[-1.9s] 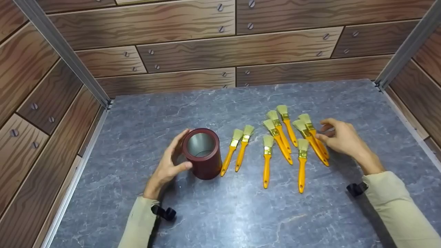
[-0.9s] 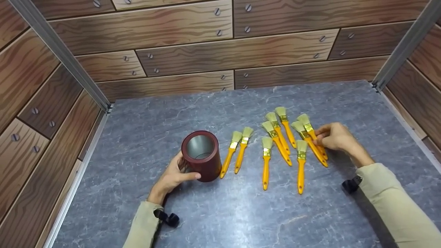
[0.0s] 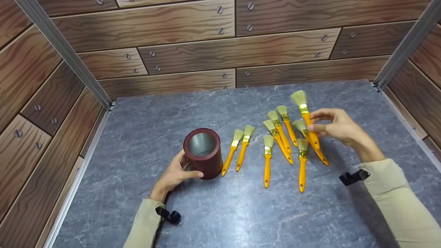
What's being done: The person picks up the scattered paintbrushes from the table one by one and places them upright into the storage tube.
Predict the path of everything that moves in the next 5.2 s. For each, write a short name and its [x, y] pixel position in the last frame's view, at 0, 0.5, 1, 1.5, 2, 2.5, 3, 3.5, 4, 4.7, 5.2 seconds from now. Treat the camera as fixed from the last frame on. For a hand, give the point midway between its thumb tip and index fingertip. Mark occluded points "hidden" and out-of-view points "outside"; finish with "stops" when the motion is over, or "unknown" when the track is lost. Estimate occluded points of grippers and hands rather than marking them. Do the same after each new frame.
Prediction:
orange-handled paintbrush: [307, 121] [280, 111] [249, 109] [227, 110] [207, 115] [203, 149] stops
right hand: [311, 127] [283, 119] [255, 119] [234, 121] [214, 126] [211, 130] [223, 131] [261, 124] [292, 126] [313, 142] [315, 146]

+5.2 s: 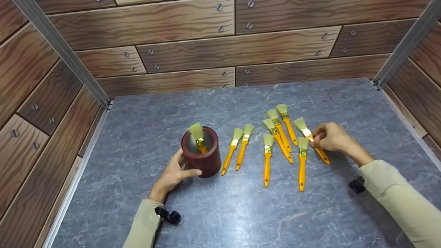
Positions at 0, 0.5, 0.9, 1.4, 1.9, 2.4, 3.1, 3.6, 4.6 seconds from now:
orange-handled paintbrush: [313, 141] [314, 140] [315, 133] [294, 121] [256, 109] [222, 110] [195, 124] [203, 144] [204, 146]
right hand: [315, 144] [315, 143] [317, 137] [296, 124] [261, 115] [228, 115] [202, 128] [205, 128] [267, 133]

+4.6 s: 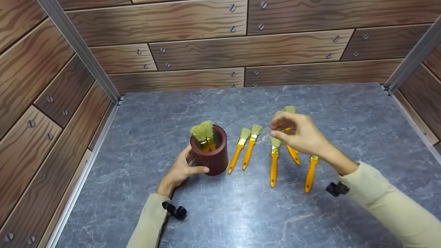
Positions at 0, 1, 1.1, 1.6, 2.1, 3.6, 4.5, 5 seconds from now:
orange-handled paintbrush: [312, 169] [312, 167] [313, 167] [313, 166] [312, 165] [252, 117] [205, 123] [203, 142]
right hand: [276, 133] [309, 166] [311, 169] [314, 172] [315, 171] [255, 128] [212, 132] [211, 138]

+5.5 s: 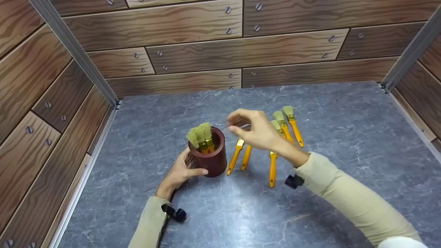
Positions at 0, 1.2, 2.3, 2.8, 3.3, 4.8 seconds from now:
orange-handled paintbrush: [294, 126] [295, 126] [297, 127] [285, 113] [256, 110] [210, 141]
right hand: [235, 130] [292, 125] [299, 132] [288, 119] [262, 117] [211, 132]

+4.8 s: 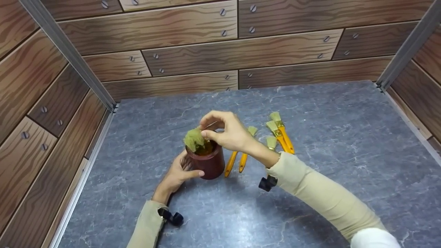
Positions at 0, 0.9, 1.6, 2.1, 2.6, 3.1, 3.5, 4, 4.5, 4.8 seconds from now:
orange-handled paintbrush: [283, 132] [283, 132] [283, 132] [284, 133] [284, 132] [284, 127] [276, 121] [256, 118] [232, 117] [217, 120]
right hand: [208, 134] [241, 128] [276, 130] [289, 138] [290, 139] [290, 136] [281, 130] [261, 131] [237, 130] [224, 133]

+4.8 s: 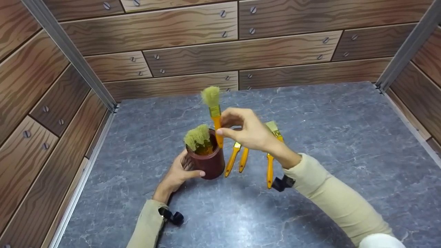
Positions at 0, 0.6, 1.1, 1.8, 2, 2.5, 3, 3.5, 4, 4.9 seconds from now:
orange-handled paintbrush: [217, 120] [199, 123] [202, 145] [204, 148] stops
orange-handled paintbrush: [280, 139] [280, 139] [280, 139] [280, 139] [280, 139] [280, 139] [283, 142] [282, 142] [281, 142] [274, 127]
right hand: [224, 133] [206, 136] [205, 139] [222, 135] [239, 130] [264, 134] [280, 142] [286, 148] [286, 150] [276, 137]

